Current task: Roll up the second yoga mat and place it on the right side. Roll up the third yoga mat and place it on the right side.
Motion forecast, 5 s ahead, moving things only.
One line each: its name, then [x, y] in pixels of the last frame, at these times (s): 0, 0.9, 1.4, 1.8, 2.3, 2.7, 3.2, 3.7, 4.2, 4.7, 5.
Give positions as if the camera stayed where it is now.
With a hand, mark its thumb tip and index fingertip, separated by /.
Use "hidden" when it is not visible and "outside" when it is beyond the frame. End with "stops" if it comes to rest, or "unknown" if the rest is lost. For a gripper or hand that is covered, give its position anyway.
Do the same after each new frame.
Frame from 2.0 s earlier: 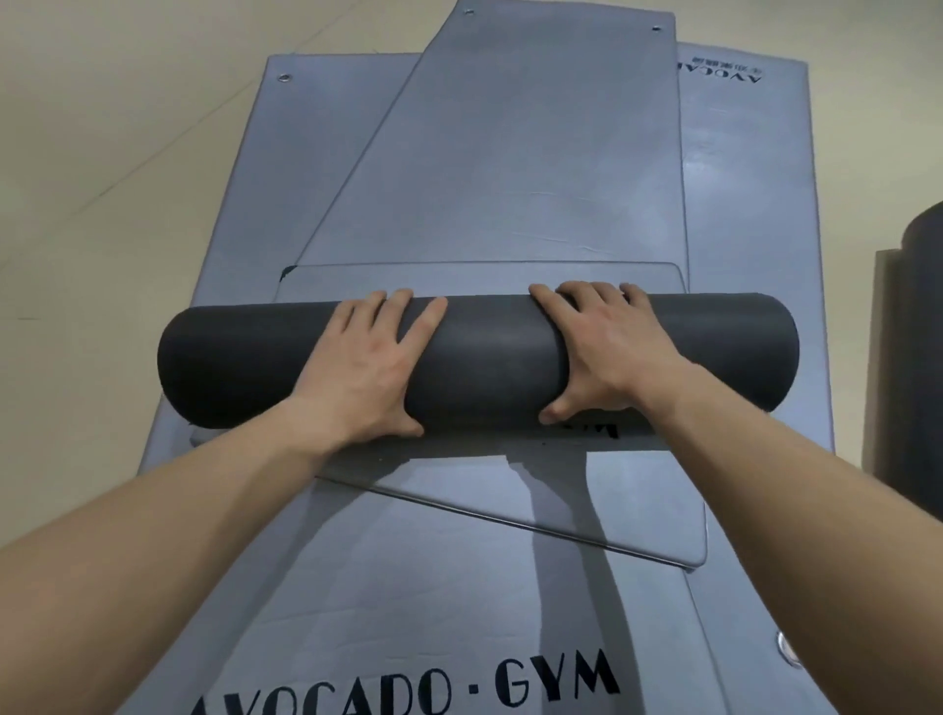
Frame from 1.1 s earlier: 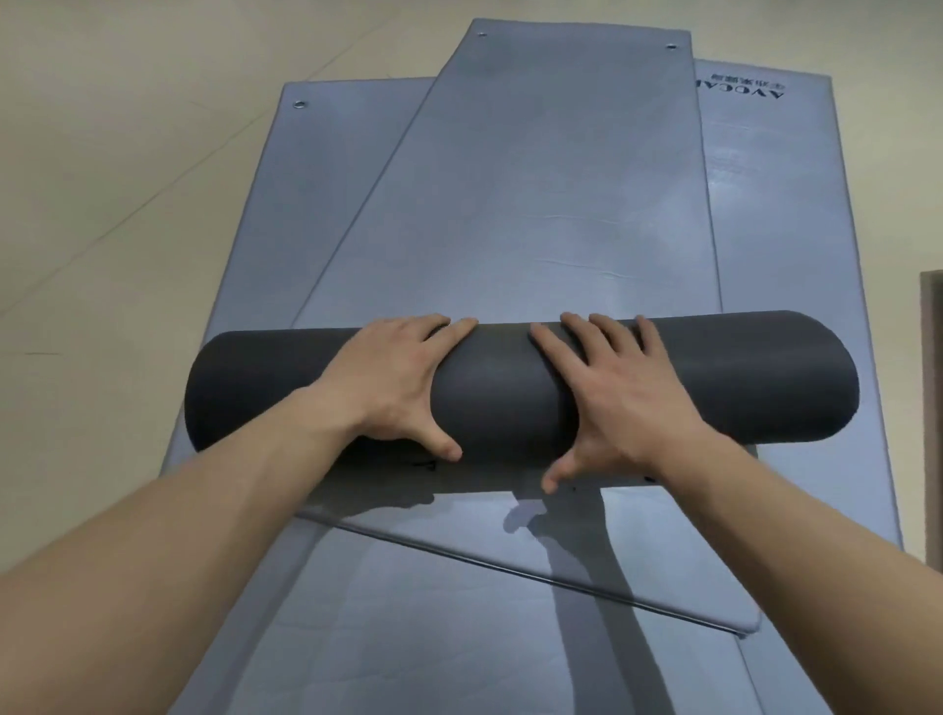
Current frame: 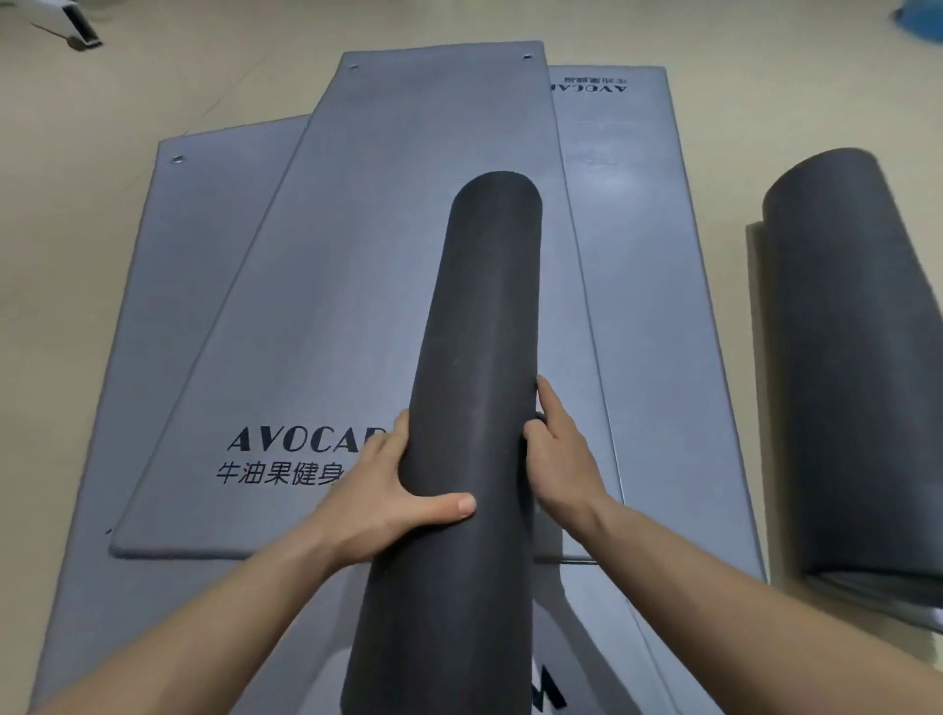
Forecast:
gray yoga mat with black underside: [469, 427] [902, 360] outside outside [712, 326] stops
gray yoga mat with black underside: [376, 280] [376, 280] [376, 280] [376, 280] [443, 276] [400, 305] [398, 315] [426, 304] [429, 304] [421, 501] [414, 499]
rolled black yoga mat: [862, 376] [862, 376] outside outside hidden hidden hidden hidden hidden hidden hidden
left hand: [473, 510]/[438, 404] [835, 419]/[784, 368] outside/[876, 359] [770, 450]/[749, 394] [404, 562]/[405, 484] [290, 557]/[300, 514] [325, 475]/[305, 486] [365, 408]/[344, 414] [357, 530]/[337, 423] [351, 544]/[360, 486] [357, 537]/[351, 506]
right hand: [521, 421]/[519, 367] [793, 389]/[880, 328] outside [885, 383]/[892, 347] [485, 569]/[491, 501] [470, 533]/[479, 517] [524, 480]/[518, 472] [507, 528]/[522, 426] [478, 504]/[494, 427] [487, 533]/[511, 494] [470, 537]/[499, 469]

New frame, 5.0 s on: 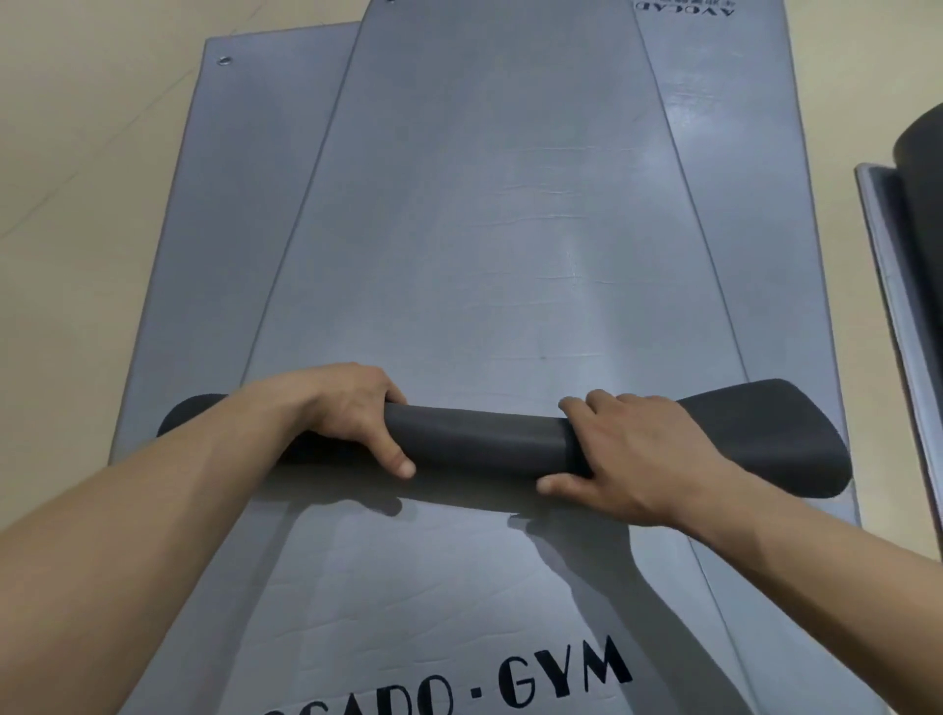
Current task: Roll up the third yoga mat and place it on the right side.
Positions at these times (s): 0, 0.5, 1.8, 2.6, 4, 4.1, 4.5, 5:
gray yoga mat with black underside: [486, 439] [491, 409] [501, 393] [504, 405] [495, 382] [495, 380] [497, 397] [503, 405]
left hand: [409, 476]/[401, 443] [433, 418]/[427, 373] [450, 443]/[455, 339] [477, 459]/[462, 356] [445, 430]/[448, 327] [442, 431]/[447, 335] [444, 441]/[448, 336] [452, 446]/[452, 354]
right hand: [535, 489]/[567, 419] [521, 436]/[558, 404] [548, 431]/[541, 356] [548, 443]/[542, 351] [537, 428]/[525, 328] [540, 427]/[527, 335] [541, 447]/[534, 343] [544, 446]/[534, 358]

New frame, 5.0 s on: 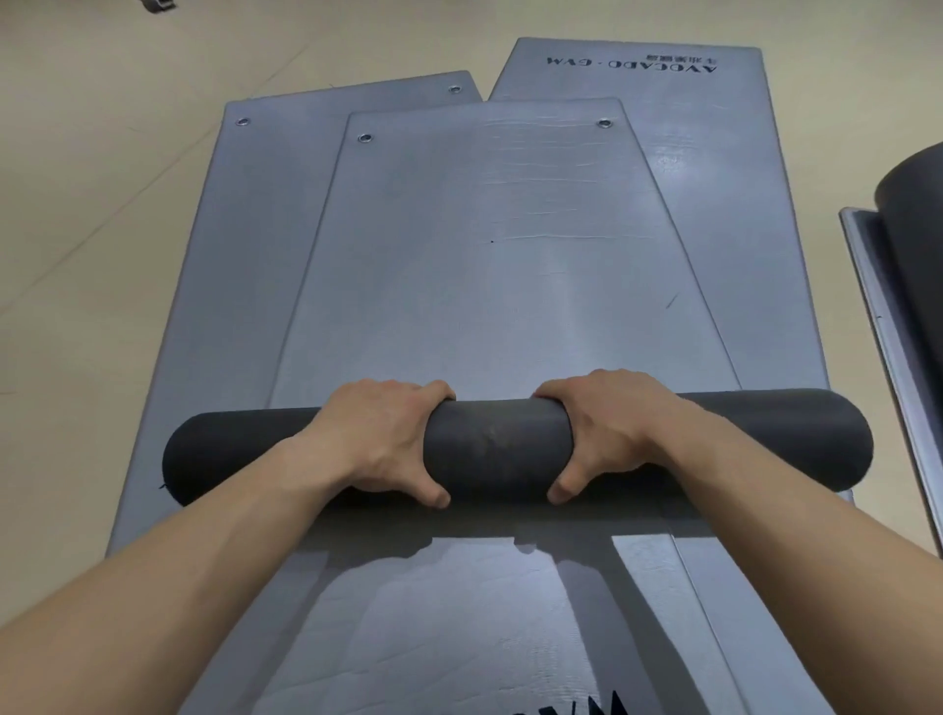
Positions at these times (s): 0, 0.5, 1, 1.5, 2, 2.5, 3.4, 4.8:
gray yoga mat with black underside: [504, 448] [505, 418] [504, 442] [502, 428] [509, 450] [508, 415] [500, 430] [504, 414]
left hand: [451, 497]/[451, 404] [465, 480]/[455, 358] [448, 501]/[454, 381] [452, 494]/[448, 373] [450, 498]/[472, 410] [475, 464]/[468, 339] [432, 516]/[432, 376] [448, 466]/[432, 340]
right hand: [541, 498]/[530, 407] [535, 484]/[541, 358] [539, 497]/[531, 383] [533, 486]/[528, 364] [541, 514]/[536, 382] [536, 488]/[540, 352] [520, 479]/[533, 371] [552, 496]/[560, 350]

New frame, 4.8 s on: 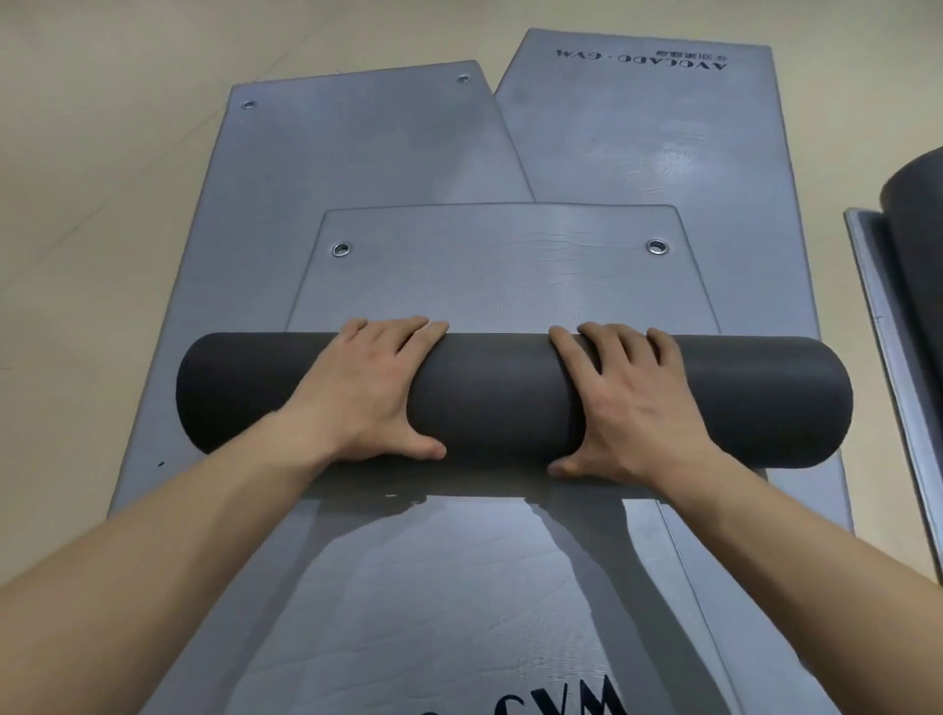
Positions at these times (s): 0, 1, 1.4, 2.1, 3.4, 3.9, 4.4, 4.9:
gray yoga mat with black underside: [504, 400] [501, 389] [501, 360] [506, 358] [495, 432] [541, 470] [737, 452] outside
left hand: [447, 449]/[434, 324] [442, 476]/[434, 337] [439, 432]/[434, 308] [459, 436]/[434, 306] [464, 456]/[458, 409] [483, 473]/[437, 445] [763, 474]/[631, 434] outside/[851, 384]
right hand: [549, 482]/[562, 338] [544, 453]/[537, 323] [533, 420]/[543, 307] [530, 402]/[559, 287] [613, 389]/[564, 293] [594, 454]/[634, 379] [736, 465]/[711, 445] [898, 454]/outside

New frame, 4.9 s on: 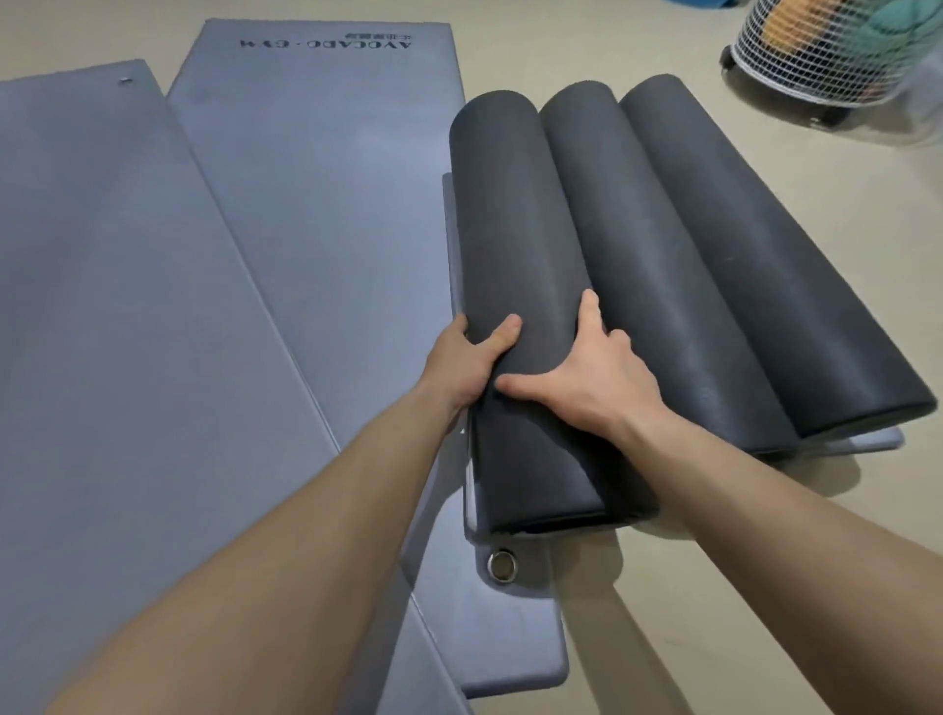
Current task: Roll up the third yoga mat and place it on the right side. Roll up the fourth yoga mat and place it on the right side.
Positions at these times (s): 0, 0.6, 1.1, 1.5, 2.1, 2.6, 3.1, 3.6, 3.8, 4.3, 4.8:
gray yoga mat with black underside: [533, 302] [625, 267] [651, 253] hidden hidden hidden hidden hidden hidden hidden hidden
gray yoga mat with black underside: [125, 391] [125, 391] [125, 391] [125, 391] outside outside [7, 595] outside outside [57, 665] [69, 601]
left hand: [524, 315]/[496, 320] [615, 295]/[566, 297] [502, 411]/[487, 375] outside outside outside outside outside outside outside outside
right hand: [493, 376]/[590, 292] [608, 344]/[659, 263] [522, 370]/[528, 318] outside/[229, 646] outside outside/[10, 710] outside/[21, 623] outside outside/[92, 678] outside/[29, 641] [39, 698]/[8, 554]

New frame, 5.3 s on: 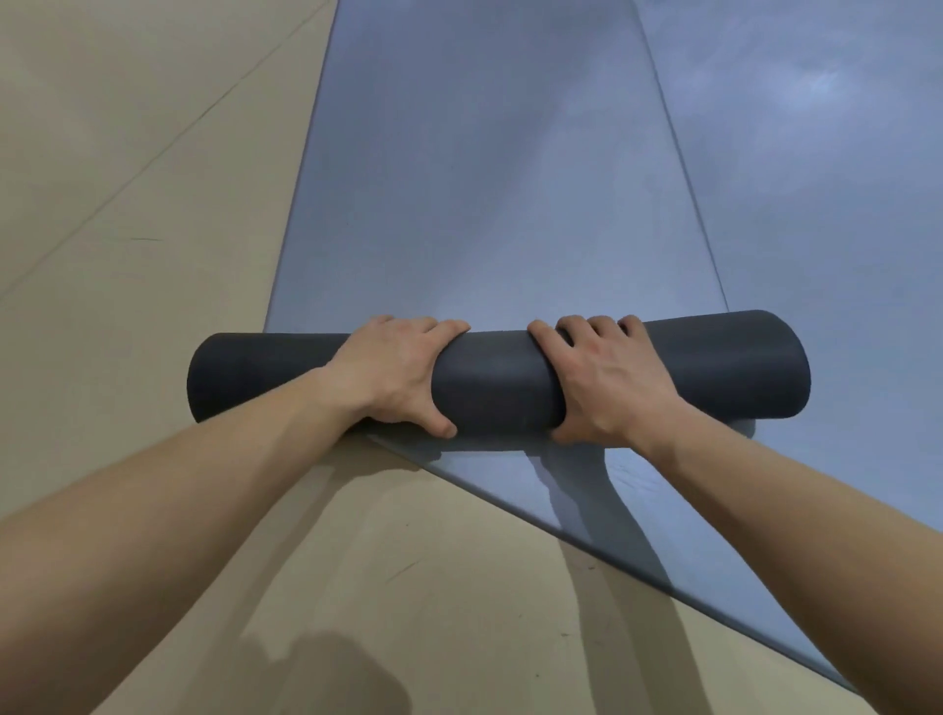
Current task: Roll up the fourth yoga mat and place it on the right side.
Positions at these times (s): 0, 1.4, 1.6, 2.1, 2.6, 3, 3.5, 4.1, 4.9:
gray yoga mat with black underside: [498, 382] [503, 375] [498, 364] [521, 390] [521, 360] [518, 395] [513, 357] [512, 387] [513, 390]
left hand: [458, 430]/[464, 325] [470, 422]/[467, 303] [441, 423]/[444, 307] [455, 434]/[483, 340] [467, 418]/[469, 299] [449, 445]/[469, 349] [472, 414]/[472, 287] [455, 431]/[474, 330] [460, 434]/[478, 332]
right hand: [549, 438]/[540, 334] [553, 432]/[536, 314] [540, 422]/[534, 290] [563, 452]/[560, 323] [567, 416]/[559, 304] [560, 442]/[542, 323] [549, 430]/[552, 298] [534, 466]/[537, 322] [537, 432]/[538, 316]

